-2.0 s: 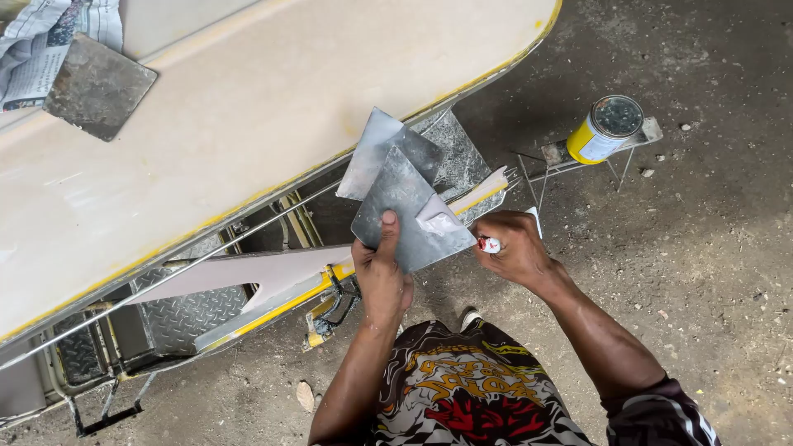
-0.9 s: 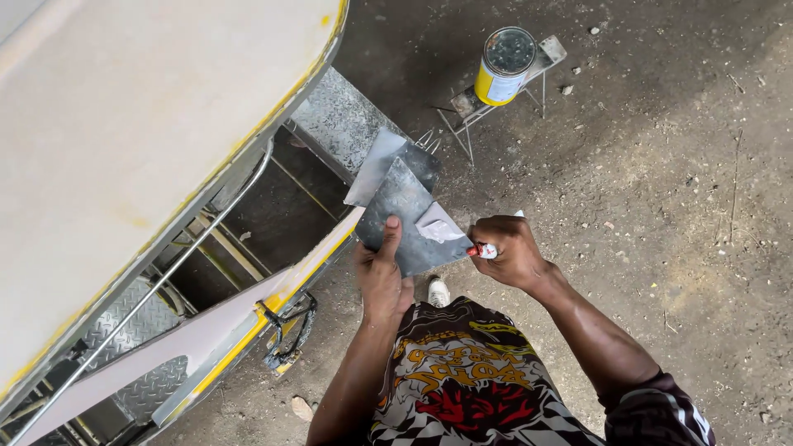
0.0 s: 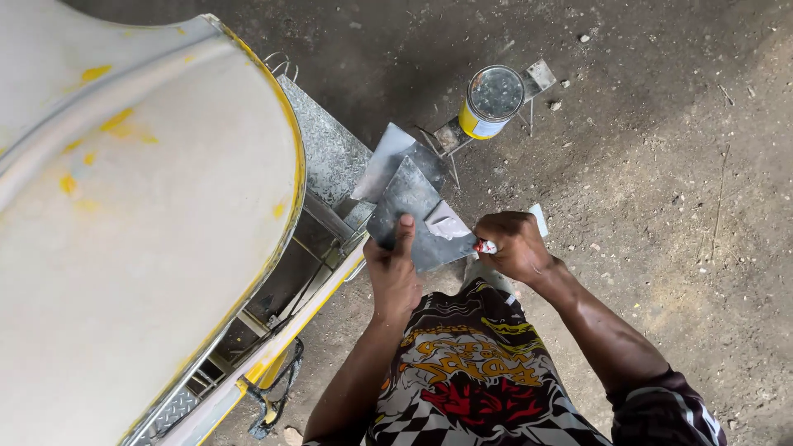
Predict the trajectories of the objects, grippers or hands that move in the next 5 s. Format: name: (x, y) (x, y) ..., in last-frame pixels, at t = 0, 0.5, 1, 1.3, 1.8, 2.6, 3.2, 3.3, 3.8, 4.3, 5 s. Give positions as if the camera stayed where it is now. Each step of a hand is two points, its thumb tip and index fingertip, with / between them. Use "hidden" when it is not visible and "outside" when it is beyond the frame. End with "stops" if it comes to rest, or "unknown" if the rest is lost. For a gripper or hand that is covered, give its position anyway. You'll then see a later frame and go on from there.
metal mixing plate with putty: (416, 221) (476, 155) (477, 213) (488, 208) (497, 290) outside (470, 441) (471, 444) (477, 445) outside outside
metal putty spreader: (396, 161) (446, 113) (439, 191) (447, 184) (544, 211) (516, 405) (540, 423) (532, 435) outside outside outside
white hardener tube with red tip: (491, 245) (536, 132) (512, 78) (510, 87) stops
left hand: (405, 233)/(411, 252) (465, 155)/(465, 152) (466, 219)/(468, 217) (479, 216)/(489, 221) (484, 296)/(485, 295) outside outside/(475, 439) outside/(482, 443) outside/(476, 432) outside outside
right hand: (479, 245)/(484, 240) (524, 157)/(531, 137) (504, 105)/(493, 97) (488, 123)/(491, 117) (583, 188)/(538, 200) (541, 434)/(513, 428) outside outside outside outside outside

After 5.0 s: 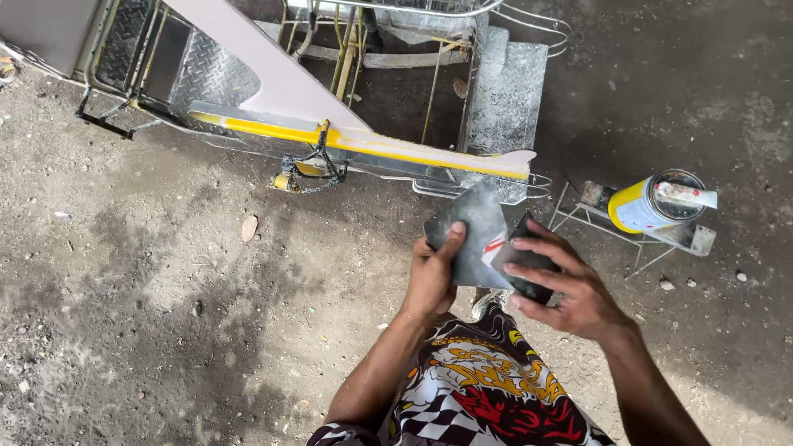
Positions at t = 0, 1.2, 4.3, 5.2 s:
metal mixing plate with putty: (473, 238) (461, 241) (133, 114) (225, 130)
metal putty spreader: (528, 260) (547, 240) (179, 66) (231, 142)
left hand: (462, 230)/(474, 230) (444, 226)/(452, 231) (107, 96)/(143, 104) (201, 126)/(216, 148)
right hand: (515, 307)/(509, 278) (535, 288)/(525, 257) outside (195, 177)/(196, 136)

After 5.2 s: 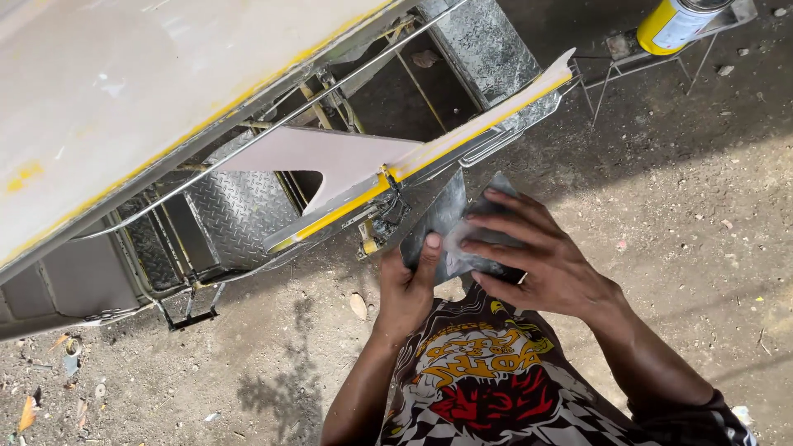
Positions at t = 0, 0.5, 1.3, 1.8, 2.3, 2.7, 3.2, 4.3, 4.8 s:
metal mixing plate with putty: (441, 229) (408, 237) (436, 258) (440, 268) (485, 246) (494, 250) (495, 237) (446, 232) (440, 244)
metal putty spreader: (489, 229) (469, 274) (490, 265) (527, 249) (537, 266) (567, 242) (543, 263) (491, 270) (528, 231)
left hand: (432, 241)/(437, 250) (400, 243)/(411, 243) (426, 258)/(438, 272) (423, 266)/(433, 267) (478, 249)/(476, 233) (473, 242)/(482, 245) (488, 237)/(498, 252) (442, 238)/(446, 256) (423, 239)/(432, 244)
right hand: (478, 280)/(463, 247) (466, 326)/(453, 298) (481, 312)/(459, 281) (525, 293)/(505, 260) (546, 306)/(520, 285) (572, 291)/(551, 263) (543, 307)/(521, 274) (492, 309)/(474, 280) (523, 275)/(504, 247)

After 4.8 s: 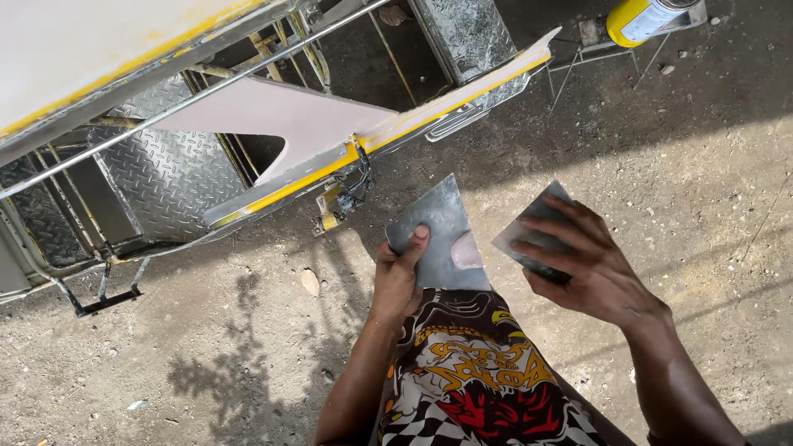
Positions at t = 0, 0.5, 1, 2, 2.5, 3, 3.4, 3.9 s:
metal mixing plate with putty: (440, 240) (447, 227) (429, 235) (430, 224) (409, 198) (391, 235) (387, 249) (384, 248)
metal putty spreader: (539, 233) (510, 238) (496, 248) (473, 241) (449, 193) (397, 147) (382, 143) (400, 137)
left hand: (421, 234)/(430, 240) (439, 222)/(443, 250) (410, 225)/(418, 225) (419, 225)/(428, 223) (404, 190)/(408, 199) (383, 229)/(391, 236) (379, 245)/(389, 255) (377, 242)/(387, 252)
right hand: (529, 278)/(514, 249) (497, 278)/(486, 246) (489, 296)/(476, 265) (472, 288)/(463, 262) (459, 218)/(443, 212) (392, 164)/(390, 147) (374, 158)/(375, 142) (392, 152)/(392, 135)

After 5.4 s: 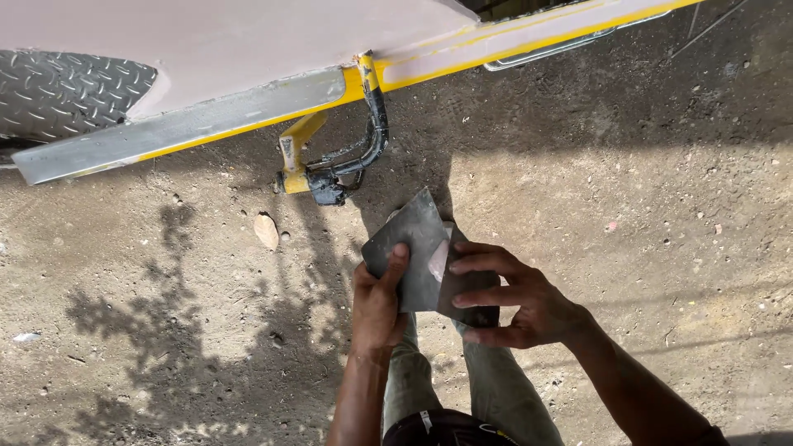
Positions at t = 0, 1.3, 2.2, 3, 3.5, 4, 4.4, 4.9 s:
metal mixing plate with putty: (411, 254) (387, 302) (389, 300) (386, 298) (451, 268) (603, 274) (596, 260) (581, 238)
metal putty spreader: (470, 279) (428, 82) (478, 73) (455, 108) (520, 294) (617, 316) (679, 322) (669, 267)
left hand: (403, 250)/(413, 266) (379, 292)/(389, 299) (381, 291)/(386, 312) (378, 290)/(384, 309) (436, 267)/(447, 272) (606, 287)/(597, 254) (591, 259)/(591, 268) (576, 228)/(568, 237)
right hand: (470, 330)/(459, 296) (402, 107)/(414, 73) (456, 102)/(467, 67) (443, 127)/(453, 96) (513, 354)/(504, 318) (594, 356)/(588, 326) (656, 382)/(674, 355) (666, 317)/(654, 301)

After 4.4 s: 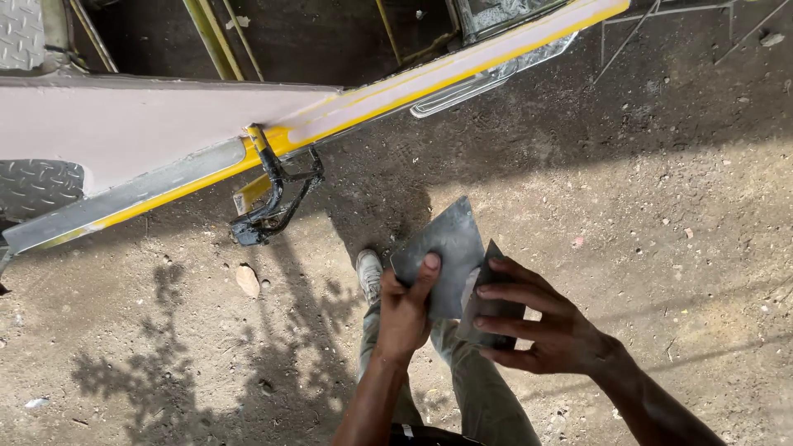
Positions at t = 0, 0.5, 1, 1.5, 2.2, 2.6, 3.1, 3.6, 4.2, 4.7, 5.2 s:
metal mixing plate with putty: (442, 260) (417, 241) (381, 275) (373, 272) (445, 224) (480, 179) (443, 208) (451, 225) (529, 177) (556, 145) (495, 150)
metal putty spreader: (492, 301) (485, 256) (467, 88) (463, 83) (505, 242) (561, 196) (531, 64) (507, 71) (591, 185) (622, 160) (591, 18)
left hand: (434, 259)/(443, 267) (405, 233)/(413, 242) (372, 262)/(382, 267) (366, 261)/(365, 285) (430, 210)/(440, 210) (475, 167)/(480, 172) (434, 197)/(439, 198) (441, 214)/(447, 224) (518, 167)/(525, 171) (551, 132)/(547, 144) (487, 141)/(491, 143)
right hand: (485, 357)/(480, 327) (492, 300)/(469, 285) (456, 120)/(456, 89) (451, 111)/(453, 82) (494, 289)/(489, 253) (566, 245)/(551, 215) (509, 101)/(517, 62) (491, 102)/(496, 75) (588, 236)/(583, 193) (633, 205)/(618, 177) (567, 55)/(576, 21)

